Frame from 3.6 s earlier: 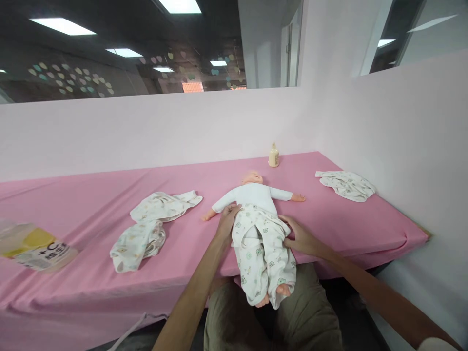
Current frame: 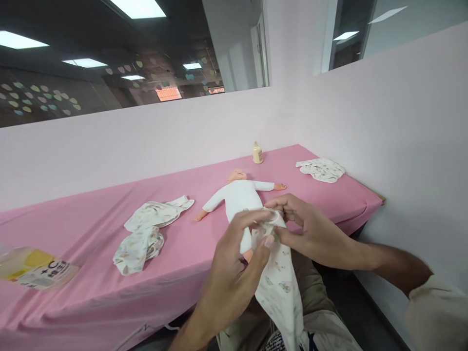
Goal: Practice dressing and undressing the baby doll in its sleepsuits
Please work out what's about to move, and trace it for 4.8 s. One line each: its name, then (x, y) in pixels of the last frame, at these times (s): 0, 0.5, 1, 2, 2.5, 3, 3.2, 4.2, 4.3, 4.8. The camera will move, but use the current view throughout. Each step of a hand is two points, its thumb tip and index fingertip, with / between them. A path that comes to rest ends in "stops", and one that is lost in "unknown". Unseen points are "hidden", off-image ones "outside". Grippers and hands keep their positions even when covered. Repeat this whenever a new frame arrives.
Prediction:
green-print white baby pants: (278, 278) (295, 239) (285, 294) (335, 205) (344, 190) stops
yellow-print white baby shirt: (156, 214) (156, 214) (156, 214) (156, 214) (156, 214) (155, 211) (161, 200) (212, 234) (215, 232) (241, 230)
left hand: (266, 236)/(262, 215) (290, 270)/(288, 255) (260, 253)/(260, 246) (241, 240)/(242, 235) (180, 219)/(175, 214) (160, 212)/(163, 212) (147, 189)/(152, 191) unknown
right hand: (274, 232)/(264, 213) (292, 175)/(290, 164) (340, 306)/(275, 245) unknown

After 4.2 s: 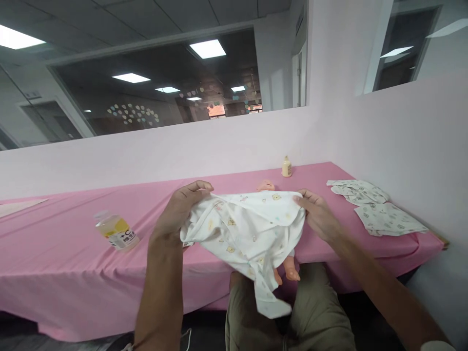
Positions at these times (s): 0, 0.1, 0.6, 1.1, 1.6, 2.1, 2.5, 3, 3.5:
yellow-print white baby shirt: (249, 232) (254, 230) (292, 230) (311, 216) (328, 273) (320, 290) (317, 301) (280, 280) (253, 323)
right hand: (293, 198)/(291, 200) (299, 190)/(299, 193) (285, 163)/(287, 162) (272, 164)/(276, 161) (293, 242)/(286, 216) (301, 246)/(298, 259) (302, 253)/(292, 264) (309, 253)/(310, 265) (267, 319)/(266, 323)

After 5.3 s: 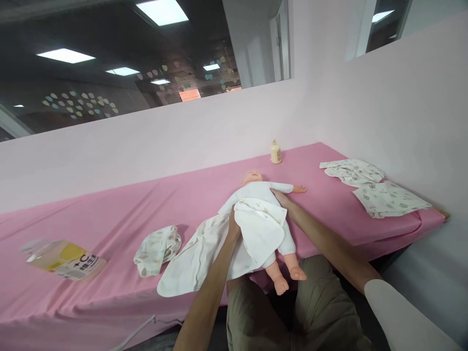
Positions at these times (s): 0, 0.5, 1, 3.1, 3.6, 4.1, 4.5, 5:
baby doll with white body: hidden hidden (314, 178) (264, 205) (265, 210) (267, 216) (269, 209) (269, 209)
yellow-print white baby shirt: (238, 237) (239, 229) (241, 223) (236, 235) (233, 235) (229, 236) (227, 237) (233, 229)

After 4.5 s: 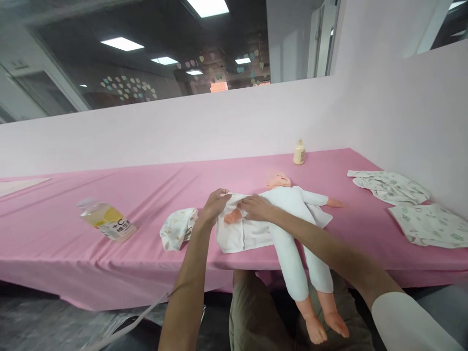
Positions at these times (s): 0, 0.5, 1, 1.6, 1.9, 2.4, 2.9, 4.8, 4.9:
baby doll with white body: (288, 209) (288, 209) (288, 213) (291, 215) (288, 214) (285, 212) (281, 213) (276, 220) (275, 219)
yellow-print white baby shirt: (245, 229) (253, 222) (247, 224) (253, 211) (255, 210) (258, 207) (259, 212) (310, 215) (312, 214)
left hand: (233, 196)/(230, 194) (258, 183)/(257, 176) (264, 204)/(265, 194) (266, 227)/(272, 216) (266, 221)/(267, 212) (313, 206)/(316, 197) (305, 193)/(306, 188) (324, 198)/(317, 192) (320, 195)/(310, 195)
right hand: (245, 217)/(238, 207) (242, 205)/(242, 203) (253, 207)/(253, 202) (264, 189)/(261, 193) (290, 192)/(287, 196) (324, 217)/(332, 220) (327, 216)/(325, 219) (314, 186)/(316, 185) (321, 189)/(325, 192)

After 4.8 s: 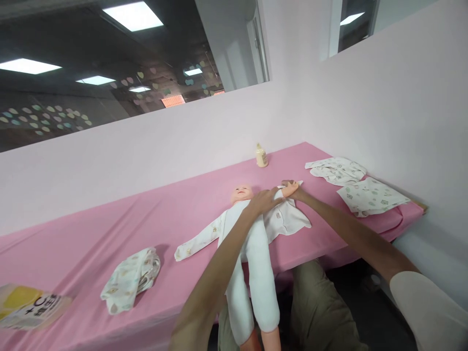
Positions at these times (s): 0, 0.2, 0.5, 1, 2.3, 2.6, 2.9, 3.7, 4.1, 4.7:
yellow-print white baby shirt: (279, 216) (281, 216) (283, 213) (285, 214) (267, 227) (266, 228) (267, 225) (260, 225) (253, 215) (249, 212)
left hand: (284, 199)/(279, 194) (281, 197)/(273, 198) (283, 201)/(275, 206) (274, 204)/(274, 201) (235, 214)/(230, 219) (231, 210)/(229, 216) (232, 205)/(236, 210) (241, 205)/(246, 209) (241, 206)/(240, 212) (243, 216)/(241, 221)
right hand: (277, 187)/(279, 186) (284, 189)/(288, 191) (291, 186)/(294, 187) (279, 204)/(278, 192) (264, 204)/(266, 206) (258, 203)/(259, 204) (253, 196)/(255, 198) (247, 204)/(242, 205) (249, 214)/(237, 210) (256, 217)/(249, 212)

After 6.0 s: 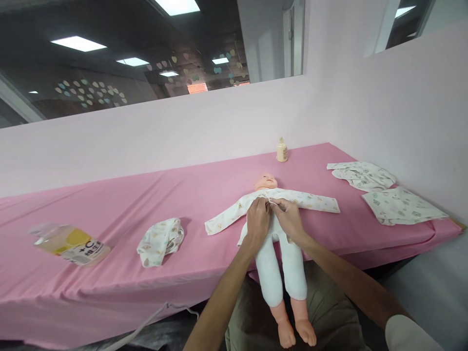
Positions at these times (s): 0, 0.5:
right hand: (273, 204)/(266, 203) (276, 214)/(264, 202)

